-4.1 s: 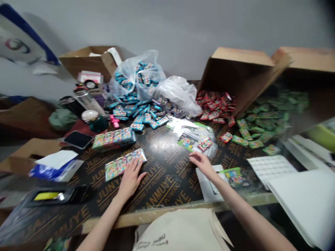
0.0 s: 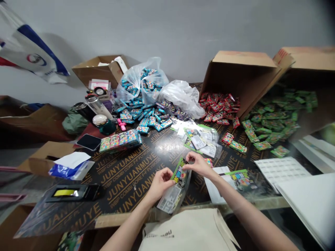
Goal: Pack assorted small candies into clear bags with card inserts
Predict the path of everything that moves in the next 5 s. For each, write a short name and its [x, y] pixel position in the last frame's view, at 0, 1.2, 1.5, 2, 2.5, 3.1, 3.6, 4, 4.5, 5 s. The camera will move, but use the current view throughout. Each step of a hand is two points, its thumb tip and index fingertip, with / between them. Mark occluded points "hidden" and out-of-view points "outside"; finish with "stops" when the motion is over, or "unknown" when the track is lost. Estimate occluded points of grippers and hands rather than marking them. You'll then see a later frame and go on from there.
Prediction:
clear bag with card insert: [175, 185] [170, 169] [176, 166] [181, 177] [183, 183] [183, 183] [154, 173] [149, 178] [149, 178] [156, 179]
blue candy packet: hidden hidden hidden hidden hidden hidden hidden [149, 131] [170, 162] [181, 171]
left hand: [176, 183]/[172, 179] [166, 157]/[170, 161] [176, 174]/[176, 167] [171, 157]/[174, 157] [178, 165]/[178, 164] [181, 172]/[180, 171] [136, 171]/[135, 172] [138, 165]/[137, 162] [170, 157]/[172, 164] [164, 188]/[165, 162]
right hand: [183, 168]/[188, 163] [174, 167]/[170, 159] [180, 171]/[177, 159] [188, 154]/[181, 158] [189, 161]/[185, 160] [192, 171]/[188, 165] [150, 140]/[150, 129] [148, 133]/[148, 131] [174, 175]/[172, 149] [182, 186]/[181, 162]

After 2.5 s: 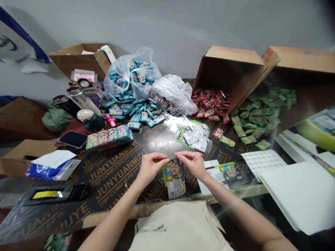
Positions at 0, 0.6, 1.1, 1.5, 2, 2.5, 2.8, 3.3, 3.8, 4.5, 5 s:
clear bag with card insert: [174, 178] [174, 178] [144, 169] [139, 175] [139, 175] [147, 175] [151, 175] [149, 169] [146, 171] [143, 168] [138, 175]
blue candy packet: hidden hidden hidden [140, 127] [161, 158] [173, 167] [171, 170] hidden hidden hidden hidden
purple candy packet: hidden hidden hidden hidden hidden hidden hidden hidden [172, 111] [167, 134] [166, 154]
left hand: [169, 161]/[169, 159] [171, 167]/[171, 167] [126, 169]/[125, 169] [129, 163]/[128, 160] [162, 153]/[163, 160] [156, 184]/[156, 158] [159, 184]/[158, 157] [156, 176]/[156, 154] [156, 178]/[155, 160] [156, 160]/[153, 150] [161, 157]/[164, 157]
right hand: [180, 156]/[176, 156] [183, 166]/[179, 161] [141, 136]/[141, 126] [139, 130]/[139, 127] [165, 170]/[163, 145] [173, 181]/[173, 158] [172, 186]/[169, 159] [180, 158]/[180, 141] [170, 118]/[172, 109] [167, 126]/[168, 132] [168, 165]/[165, 145]

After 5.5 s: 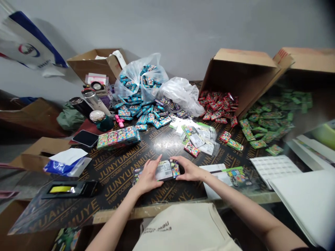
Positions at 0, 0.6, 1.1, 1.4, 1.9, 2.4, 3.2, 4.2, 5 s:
clear bag with card insert: [154, 173] [155, 172] [150, 175] [155, 172] [166, 166] [162, 169] [156, 170] [181, 179] [187, 179]
red candy packet: [192, 149] [190, 149] [179, 165] [177, 163] hidden hidden hidden hidden hidden
green candy packet: [235, 145] [235, 145] [235, 145] [235, 145] [235, 145] [204, 148] [180, 161] hidden hidden
left hand: [161, 181]/[161, 156] [167, 173]/[164, 156] [173, 165]/[173, 161] [161, 180]/[160, 155] [168, 173]/[165, 150] [177, 163]/[174, 151] [165, 179]/[164, 155] [173, 157]/[173, 157] [179, 161]/[178, 164]
right hand: [178, 180]/[171, 158] [192, 154]/[192, 142] [182, 175]/[179, 153] [178, 175]/[175, 154] [187, 158]/[186, 144] [209, 155]/[209, 139] [183, 169]/[179, 151] [187, 155]/[188, 148] [191, 162]/[187, 159]

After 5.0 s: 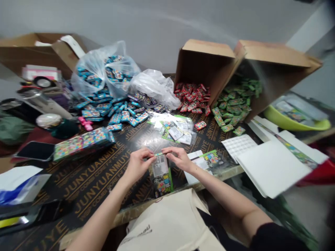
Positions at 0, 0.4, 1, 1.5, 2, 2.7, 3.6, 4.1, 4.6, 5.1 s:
clear bag with card insert: [161, 174] [162, 174] [162, 174] [162, 173] [159, 176] [161, 175] [149, 167] [157, 174] [155, 177] [154, 178]
left hand: [155, 158]/[155, 160] [159, 156]/[162, 154] [159, 156]/[162, 154] [159, 155]/[161, 154] [154, 158]/[154, 157] [158, 158]/[158, 153] [159, 164]/[163, 153] [153, 156]/[153, 154] [150, 159]/[152, 157] [152, 159]/[149, 159]
right hand: [167, 155]/[163, 154] [198, 152]/[196, 150] [201, 152]/[197, 148] [204, 155]/[203, 157] [154, 155]/[157, 154] [155, 151]/[156, 146] [197, 154]/[198, 153] [198, 154]/[196, 156] [155, 152]/[158, 151] [150, 158]/[154, 155]

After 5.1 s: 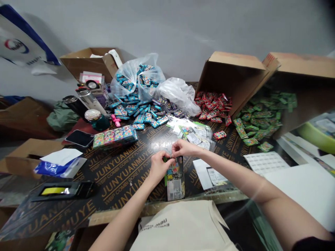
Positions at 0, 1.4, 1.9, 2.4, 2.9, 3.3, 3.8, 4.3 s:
clear bag with card insert: [175, 178] [113, 133] stops
clear bag with card insert: hidden [166, 157] [167, 173] [172, 169] [180, 168] [181, 174] [180, 176] [180, 177]
left hand: [174, 160]/[170, 159] [163, 150]/[174, 149] [175, 166]/[178, 159] [168, 157]/[167, 166] [178, 168]/[178, 163] [169, 154]/[174, 155] [171, 159]/[172, 160] [171, 164]/[171, 164]
right hand: [172, 158]/[176, 156] [176, 148]/[175, 138] [175, 169]/[170, 154] [174, 155]/[172, 151] [185, 146]/[181, 147] [185, 155]/[185, 150] [183, 159]/[180, 156] [183, 163]/[179, 160]

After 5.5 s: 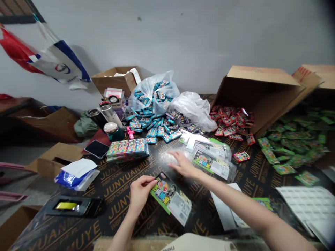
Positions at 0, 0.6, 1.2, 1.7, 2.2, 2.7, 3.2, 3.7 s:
clear bag with card insert: [171, 197] [159, 193] [159, 193] [159, 192] [156, 199] [159, 195] [164, 192] [168, 189]
blue candy packet: hidden [170, 154] [183, 191] [190, 181] [184, 195] [192, 184] [188, 187] [192, 190]
left hand: [157, 182]/[156, 182] [158, 169]/[157, 166] [179, 182]/[180, 167] [170, 205]/[175, 178] [189, 201]/[187, 182] [170, 208]/[173, 177] [176, 203]/[170, 169] [178, 201]/[173, 166]
right hand: [170, 166]/[168, 154] [176, 156]/[172, 153] [191, 211]/[179, 175] [194, 193]/[192, 169] [199, 182]/[196, 161] [196, 196]/[193, 173] [195, 203]/[190, 177] [197, 204]/[193, 181]

